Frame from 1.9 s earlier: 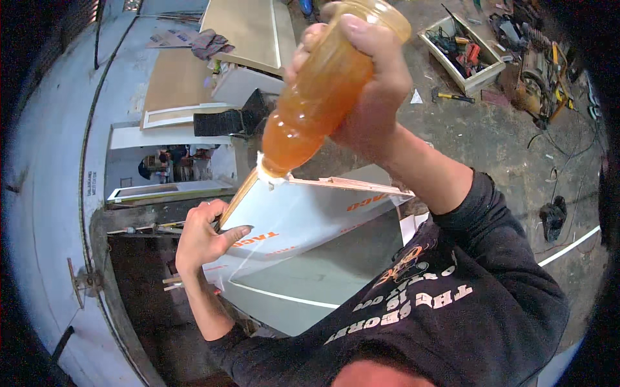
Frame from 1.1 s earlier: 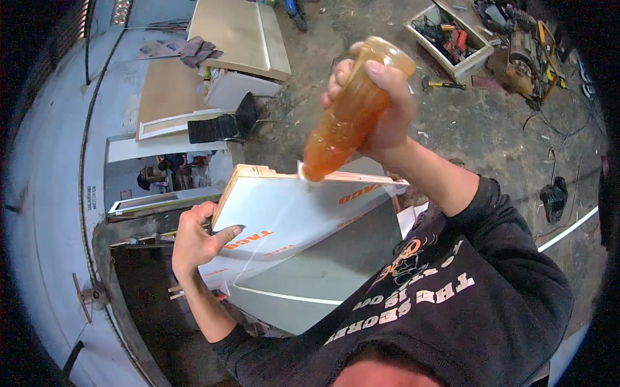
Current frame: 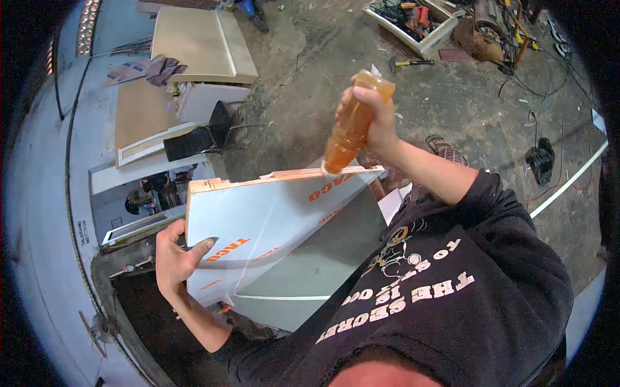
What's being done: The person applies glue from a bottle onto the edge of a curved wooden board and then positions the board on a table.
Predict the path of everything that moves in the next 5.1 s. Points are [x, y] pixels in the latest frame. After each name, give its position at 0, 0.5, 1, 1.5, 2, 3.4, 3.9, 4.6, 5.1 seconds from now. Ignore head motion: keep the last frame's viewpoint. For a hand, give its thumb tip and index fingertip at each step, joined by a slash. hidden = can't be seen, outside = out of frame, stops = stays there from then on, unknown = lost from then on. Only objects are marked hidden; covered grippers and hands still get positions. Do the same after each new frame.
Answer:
plastic bottle of amber glue: [356, 122] [388, 125] [406, 137] [406, 144] [398, 140] [408, 141] [391, 136] [371, 132] [358, 129]
right hand: [357, 91]/[349, 83] [389, 109]/[390, 99] [405, 120]/[410, 122] [404, 126]/[412, 125] [402, 122]/[407, 124] [401, 125]/[412, 121] [391, 120]/[398, 117] [374, 112]/[378, 111] [360, 108]/[368, 104]

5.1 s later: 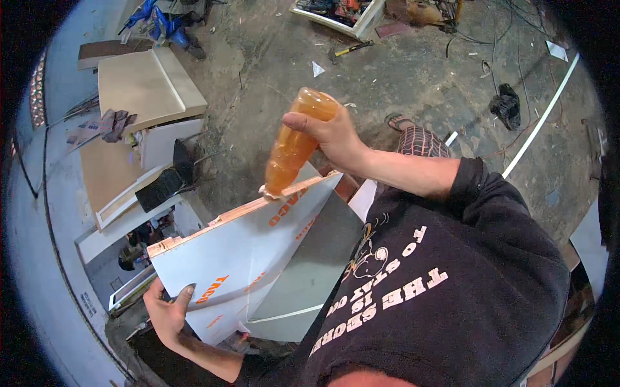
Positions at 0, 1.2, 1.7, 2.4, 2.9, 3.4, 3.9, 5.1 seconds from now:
plastic bottle of amber glue: [297, 141] [301, 140] [250, 147] [165, 161] [212, 157] [146, 178] [168, 169] [341, 137]
wooden board with TACO laminate: [235, 253] [231, 258] [227, 259] [224, 261] [224, 259] [225, 262] [226, 262] [231, 256]
right hand: [293, 120]/[301, 111] [291, 114]/[296, 115] [236, 122]/[247, 117] [143, 150]/[160, 134] [197, 137]/[207, 130] [115, 152]/[133, 140] [141, 151]/[157, 134] [334, 122]/[342, 113]

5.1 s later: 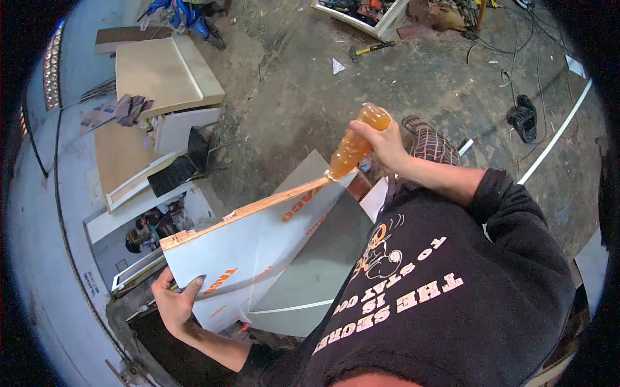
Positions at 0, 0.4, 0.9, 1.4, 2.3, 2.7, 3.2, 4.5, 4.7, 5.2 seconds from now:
plastic bottle of amber glue: [358, 140] [355, 136] [357, 136] [371, 136] [299, 104] [283, 155] [266, 192] [268, 224] stops
wooden board with TACO laminate: [242, 250] [243, 251] [242, 251] [247, 248] [202, 295] [213, 307] [200, 297] [258, 265] [247, 257] [235, 266]
left hand: [202, 281]/[191, 268] [203, 283]/[193, 271] [200, 283]/[192, 271] [203, 282]/[194, 270] [207, 309]/[199, 297] [217, 311]/[210, 308] [216, 312]/[211, 307] [212, 303]/[199, 296] [267, 303]/[227, 339] [278, 192]/[279, 217]
right hand: [352, 125]/[360, 116] [349, 120]/[357, 114] [351, 121]/[360, 111] [364, 123]/[375, 115] [288, 99]/[287, 90] [296, 164]/[286, 160] [290, 185]/[287, 194] [285, 229]/[261, 261] [273, 225]/[243, 264] [265, 243]/[235, 272]

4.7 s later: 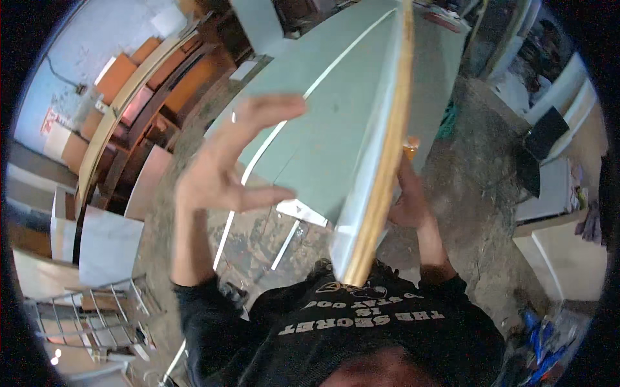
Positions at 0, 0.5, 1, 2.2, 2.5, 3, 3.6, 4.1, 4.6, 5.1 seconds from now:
wooden board with TACO laminate: [386, 155] [412, 143] [356, 132] [294, 86] [266, 83] [267, 72] [269, 92] [270, 70] stops
left hand: [286, 203]/[301, 111] [358, 258]/[343, 244] [334, 252]/[319, 252] [184, 158]/[177, 151] [167, 150]/[162, 151] [167, 147]/[163, 149] [172, 155]/[173, 150] [175, 155]/[177, 149] [186, 157]/[190, 150] [173, 177]/[170, 166]
right hand: [365, 209]/[388, 141] [364, 191]/[391, 129] [363, 156]/[388, 93] [262, 64]/[286, 53] [233, 73]/[262, 57] [238, 102]/[235, 94] [267, 138]/[260, 133] [235, 173]/[235, 166] [230, 240]/[230, 227] [307, 215]/[309, 213]

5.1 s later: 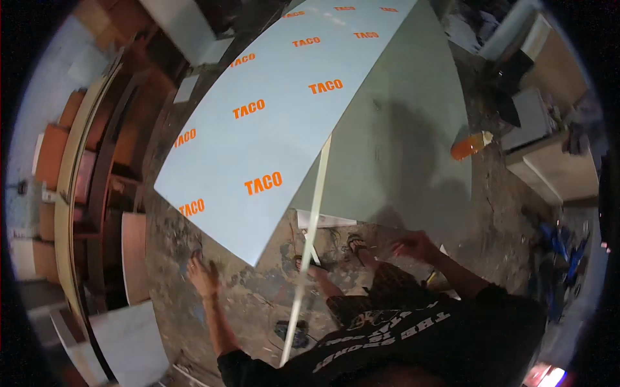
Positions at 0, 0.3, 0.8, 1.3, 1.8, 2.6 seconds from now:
plastic bottle of amber glue: [470, 146] [470, 146] [455, 137] [335, 252] [330, 308] [277, 306]
left hand: [210, 265]/[199, 255] [290, 355]/[276, 357] [356, 354]/[346, 360] [356, 369]/[358, 369] [360, 376]/[366, 376] outside/[346, 386]
right hand: [398, 250]/[393, 245] [468, 173]/[474, 167] [439, 140]/[443, 133] [326, 256]/[325, 237] [329, 304]/[331, 290] [273, 308]/[275, 296]

